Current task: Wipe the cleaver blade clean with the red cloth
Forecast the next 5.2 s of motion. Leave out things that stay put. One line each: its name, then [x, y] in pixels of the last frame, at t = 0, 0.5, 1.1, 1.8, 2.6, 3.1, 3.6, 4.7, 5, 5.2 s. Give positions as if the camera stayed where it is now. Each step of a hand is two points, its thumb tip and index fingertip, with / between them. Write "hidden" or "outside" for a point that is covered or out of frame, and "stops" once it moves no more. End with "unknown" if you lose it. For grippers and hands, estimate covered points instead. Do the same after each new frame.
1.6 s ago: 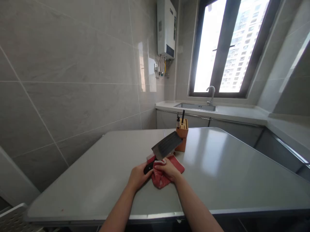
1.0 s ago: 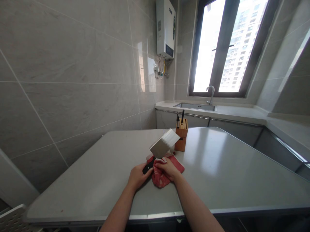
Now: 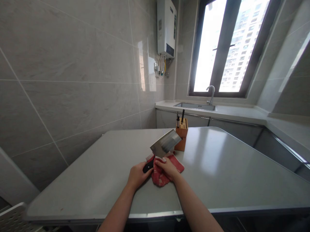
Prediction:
right hand: [156, 161]/[157, 160] [158, 158]/[159, 158] [158, 159]/[158, 159] [158, 159]/[158, 157] [161, 155]/[160, 153] [156, 167]/[155, 161] [158, 161]/[158, 156] stops

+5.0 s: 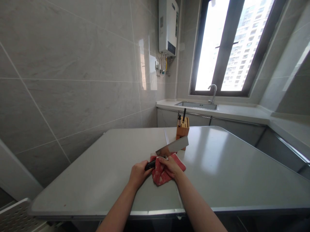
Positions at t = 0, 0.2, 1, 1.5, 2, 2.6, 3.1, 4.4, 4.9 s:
steel cleaver with black handle: [169, 150] [168, 148] [163, 143] [169, 149] [165, 145] [164, 143] [167, 147] [168, 147] [165, 144]
right hand: [160, 159]/[159, 157] [160, 159]/[160, 157] [163, 155]/[161, 152] [164, 154]/[162, 151] [159, 161]/[159, 158] [163, 153]/[163, 157] [157, 162]/[158, 158] [159, 159]/[159, 158] [159, 158]/[159, 156]

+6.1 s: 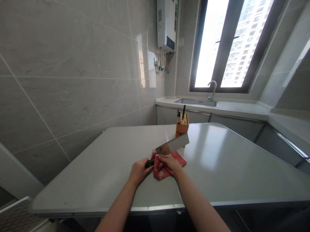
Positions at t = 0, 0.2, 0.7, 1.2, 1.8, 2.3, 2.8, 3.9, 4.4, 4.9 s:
steel cleaver with black handle: [170, 147] [169, 147] [168, 146] [167, 145] [164, 141] [169, 146] [169, 147] [165, 142] [164, 141] [169, 147]

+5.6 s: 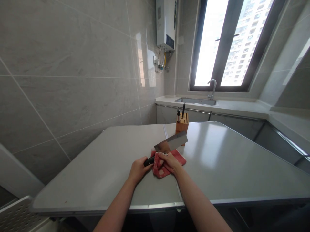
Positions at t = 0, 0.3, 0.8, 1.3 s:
steel cleaver with black handle: [168, 145] [165, 142] [160, 137] [166, 144]
right hand: [159, 154]/[159, 157] [159, 153]/[159, 153] [162, 150]/[162, 149] [160, 153]/[159, 151]

